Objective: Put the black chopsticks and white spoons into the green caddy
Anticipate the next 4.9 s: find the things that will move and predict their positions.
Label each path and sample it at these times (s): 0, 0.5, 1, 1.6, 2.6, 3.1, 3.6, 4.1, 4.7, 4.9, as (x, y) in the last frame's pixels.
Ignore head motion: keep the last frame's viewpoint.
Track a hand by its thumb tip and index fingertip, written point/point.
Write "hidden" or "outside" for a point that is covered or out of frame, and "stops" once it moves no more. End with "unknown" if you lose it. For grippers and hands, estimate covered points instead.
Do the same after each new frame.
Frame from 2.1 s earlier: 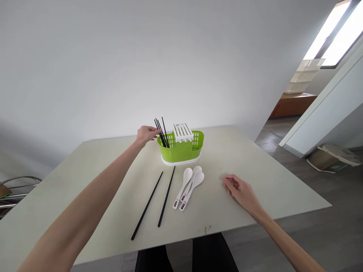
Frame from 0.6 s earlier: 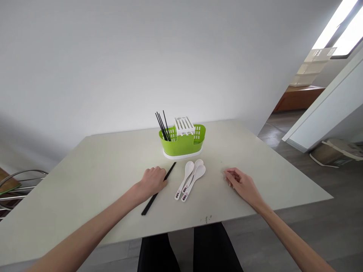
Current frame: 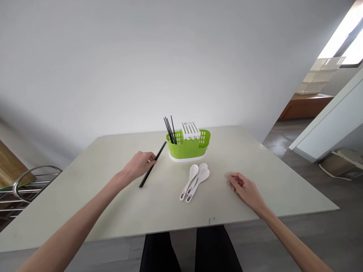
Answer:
pair of black chopsticks: (153, 164) (141, 157) (140, 158) (142, 156) (165, 130) stops
white spoon: (189, 181) (189, 181) (189, 181) (189, 181) (189, 181) (189, 181) (189, 181) (190, 180) (165, 175) (148, 137)
left hand: (156, 162)/(155, 164) (147, 157)/(143, 157) (147, 156)/(143, 157) (147, 150)/(145, 156) (170, 128)/(165, 132) (169, 131)/(163, 132) (191, 171)/(187, 169) (193, 168)/(194, 166) (165, 158)/(167, 159) (141, 131)/(144, 131)

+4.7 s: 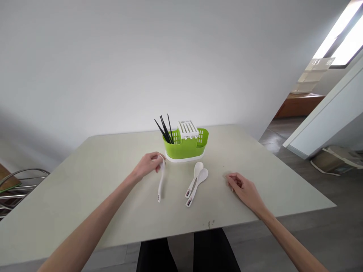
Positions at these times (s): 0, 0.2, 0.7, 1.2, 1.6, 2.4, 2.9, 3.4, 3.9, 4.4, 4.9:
white spoon: (162, 178) (142, 138) (158, 131) (163, 139) stops
white spoon: (198, 186) (198, 186) (198, 186) (198, 186) (198, 186) (196, 187) (184, 136) (170, 137) (168, 140) stops
left hand: (161, 160)/(164, 161) (135, 132)/(138, 131) (154, 129)/(154, 125) (162, 138)/(163, 135) (152, 143)/(152, 137) (137, 170)/(141, 169) (137, 172)/(141, 170) stops
right hand: (227, 177)/(227, 181) (227, 176)/(226, 180) (227, 176)/(226, 180) (227, 177)/(226, 180) (226, 177)/(226, 180) (203, 172)/(206, 179) (197, 123)/(202, 128) (171, 127)/(173, 131) (169, 139)/(167, 139) (166, 146)/(168, 143) (197, 164)/(197, 162)

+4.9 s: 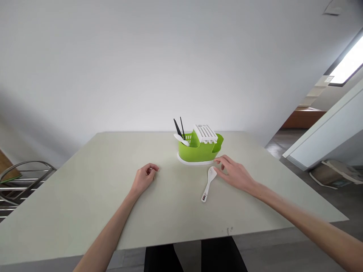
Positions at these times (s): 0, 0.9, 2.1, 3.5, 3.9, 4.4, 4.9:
white spoon: (209, 183) (216, 164) (194, 146) stops
left hand: (154, 171)/(158, 171) (154, 171)/(158, 170) (154, 171)/(158, 171) (152, 196)/(155, 199) stops
right hand: (216, 167)/(214, 165) (222, 150)/(219, 148) (198, 144)/(195, 148) (217, 165)/(215, 150) stops

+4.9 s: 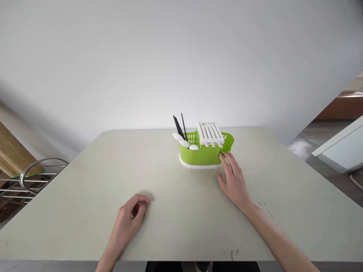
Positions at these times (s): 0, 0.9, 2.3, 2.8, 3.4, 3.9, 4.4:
green utensil caddy: (205, 150) (206, 150) (235, 137) stops
right hand: (222, 171)/(220, 154) (224, 172)/(220, 155) (244, 164)/(254, 151) (245, 166)/(249, 158) stops

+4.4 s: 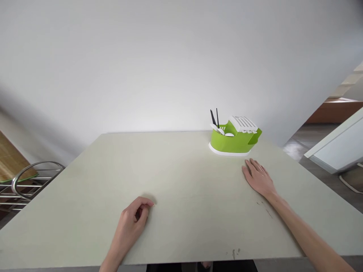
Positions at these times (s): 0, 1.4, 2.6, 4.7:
green utensil caddy: (234, 139) (221, 146) (194, 161) (197, 165)
bunch of black chopsticks: (214, 119) (214, 119) (164, 141) hidden
left hand: (147, 206)/(151, 208) (147, 207)/(152, 210) (167, 135)/(160, 138) unknown
right hand: (244, 167)/(246, 161) (228, 163)/(232, 147) (214, 184)/(212, 165) (215, 193)/(211, 173)

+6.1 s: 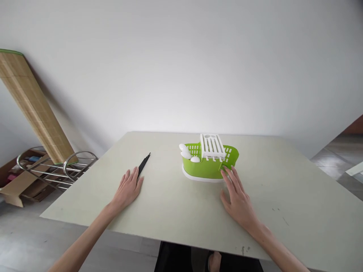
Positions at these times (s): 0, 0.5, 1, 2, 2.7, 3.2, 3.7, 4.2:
bunch of black chopsticks: (138, 172) (139, 173) (137, 172) (136, 175) (158, 166) stops
white spoon: (184, 148) (184, 148) (184, 148) (184, 148) hidden hidden (188, 137) (157, 152)
white spoon: (186, 155) (186, 155) (186, 155) (186, 155) hidden hidden (186, 142) (155, 155)
white spoon: (196, 159) (196, 159) (196, 159) (196, 159) (193, 147) (188, 147) (183, 147) (150, 161)
left hand: (142, 179)/(139, 169) (141, 179)/(142, 169) (137, 176)/(138, 167) (154, 167)/(151, 155) (197, 147)/(195, 148) (198, 137)/(191, 142) (181, 118)/(178, 127) (147, 136)/(144, 147)

